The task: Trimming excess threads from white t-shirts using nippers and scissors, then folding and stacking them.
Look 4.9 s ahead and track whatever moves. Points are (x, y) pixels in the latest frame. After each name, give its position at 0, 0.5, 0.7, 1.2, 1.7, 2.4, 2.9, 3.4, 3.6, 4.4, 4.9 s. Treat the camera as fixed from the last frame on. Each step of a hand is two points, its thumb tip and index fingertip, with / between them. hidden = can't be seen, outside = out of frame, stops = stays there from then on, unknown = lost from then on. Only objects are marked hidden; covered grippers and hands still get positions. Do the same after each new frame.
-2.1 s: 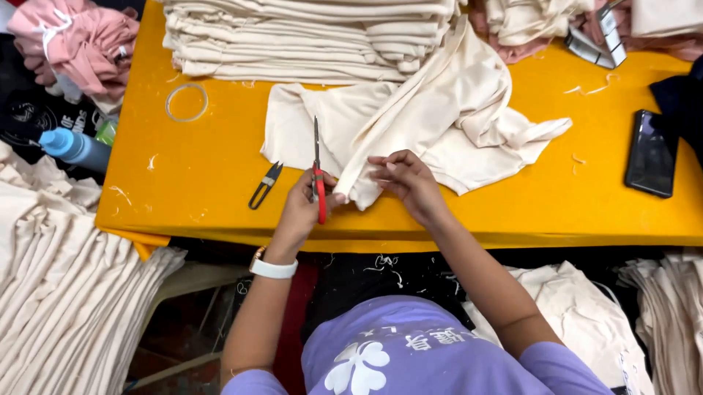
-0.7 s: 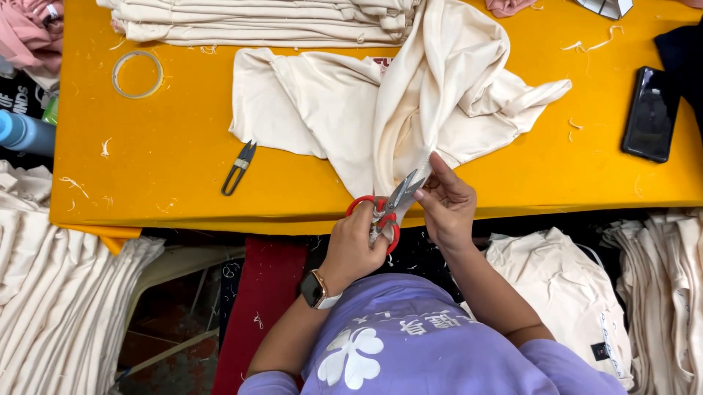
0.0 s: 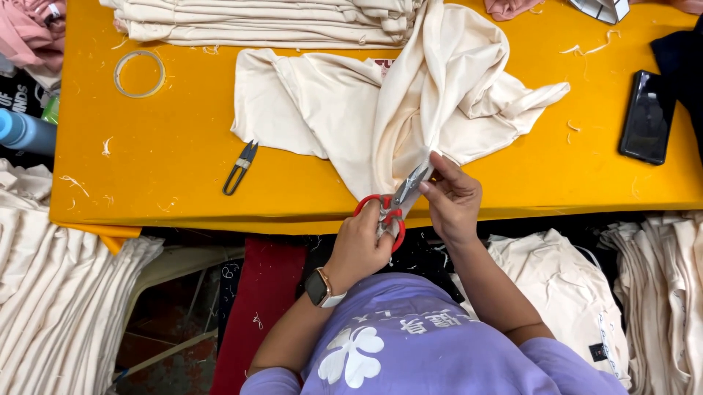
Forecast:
red-handled scissors: (392, 205) (395, 206) (398, 202) (396, 201) (396, 201) (395, 196) (396, 198) (395, 196) (380, 179) (372, 211) (389, 210)
left hand: (385, 234)/(386, 210) (388, 234)/(389, 213) (395, 230)/(395, 204) (390, 231)/(392, 206) (390, 232)/(390, 207) (389, 225)/(391, 201) (388, 226)/(392, 199) (391, 227)/(395, 203) (402, 204)/(390, 181) (376, 236)/(371, 211) (381, 238)/(382, 214)
right hand: (420, 187)/(440, 155) (422, 183)/(439, 153) (420, 187)/(440, 151) (420, 185)/(440, 150) (423, 182)/(440, 151) (422, 180)/(439, 146) (421, 180)/(444, 144) (421, 183)/(442, 146) (409, 204)/(419, 170) (413, 189)/(430, 154) (415, 190)/(437, 150)

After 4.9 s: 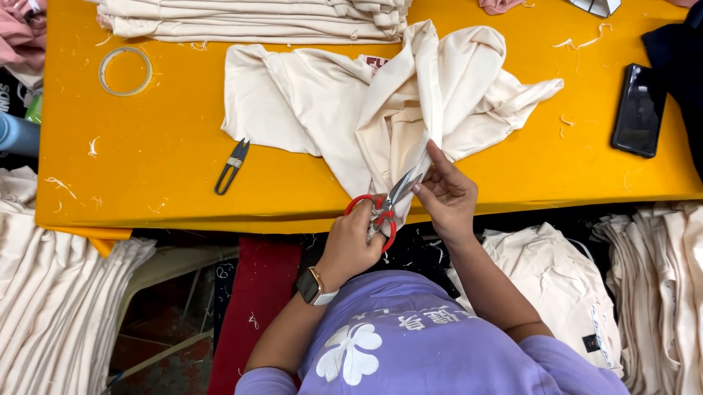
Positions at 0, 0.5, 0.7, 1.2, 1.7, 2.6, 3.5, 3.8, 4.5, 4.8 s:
red-handled scissors: (384, 206) (390, 205) (394, 203) (399, 202) stops
left hand: (377, 235)/(377, 211) (382, 233)/(383, 208) (387, 231)/(389, 208) (392, 232)/(392, 207) (389, 232)/(390, 212) (393, 235)/(396, 220) (390, 231)/(392, 203) (390, 231)/(391, 206) (393, 229)/(394, 206) (395, 231)/(398, 215)
right hand: (410, 186)/(432, 145) (416, 184)/(437, 146) (417, 185)/(438, 148) (421, 185)/(441, 148) (421, 184)/(440, 150) (427, 184)/(443, 151) (426, 183)/(448, 146) (426, 183)/(449, 143) (424, 180)/(445, 144) (422, 184)/(443, 146)

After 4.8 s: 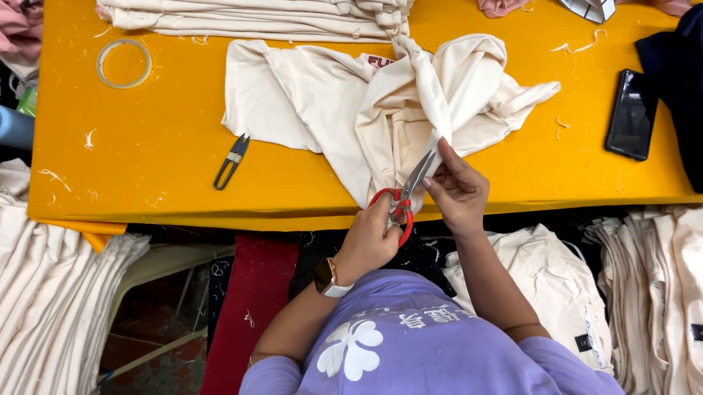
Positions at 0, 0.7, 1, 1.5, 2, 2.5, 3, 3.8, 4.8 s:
red-handled scissors: (402, 199) (372, 173) (363, 192) (329, 152) (384, 152) (306, 151) (311, 145) (350, 194) (371, 205)
cream t-shirt with red logo: (389, 108) (390, 108) (388, 108) (389, 113) (410, 109) (398, 110) stops
left hand: (396, 228)/(399, 213) (391, 190)/(380, 169) (377, 213)/(367, 192) (346, 170)/(340, 152) (365, 160)/(373, 141) (319, 167)/(309, 150) (330, 163)/(320, 154) (361, 211)/(355, 198) (372, 226)/(370, 207)
right hand: (423, 182)/(445, 144) (412, 188)/(413, 154) (423, 158)/(412, 117) (505, 136)/(502, 108) (434, 204)/(433, 195) (503, 120)/(499, 125) (494, 80)/(496, 90) (389, 158)/(396, 131) (414, 186)/(413, 169)

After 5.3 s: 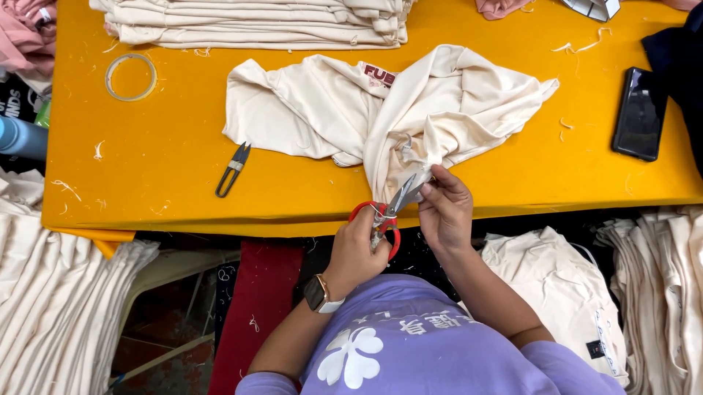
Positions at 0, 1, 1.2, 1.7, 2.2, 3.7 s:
red-handled scissors: (388, 215) (401, 203) (400, 203) (226, 141) (169, 133) (169, 133)
cream t-shirt with red logo: (391, 116) (390, 116) (390, 116) (391, 118) (381, 129) (369, 142)
left hand: (383, 240)/(382, 221) (393, 232)/(399, 210) (393, 231)/(401, 206) (247, 153)/(220, 140) (351, 206)/(327, 195) (274, 210)/(264, 200)
right hand: (423, 191)/(434, 169) (417, 192)/(431, 171) (415, 191)/(428, 170) (392, 265)/(383, 237) (533, 103)/(532, 98) (589, 161)/(631, 148)

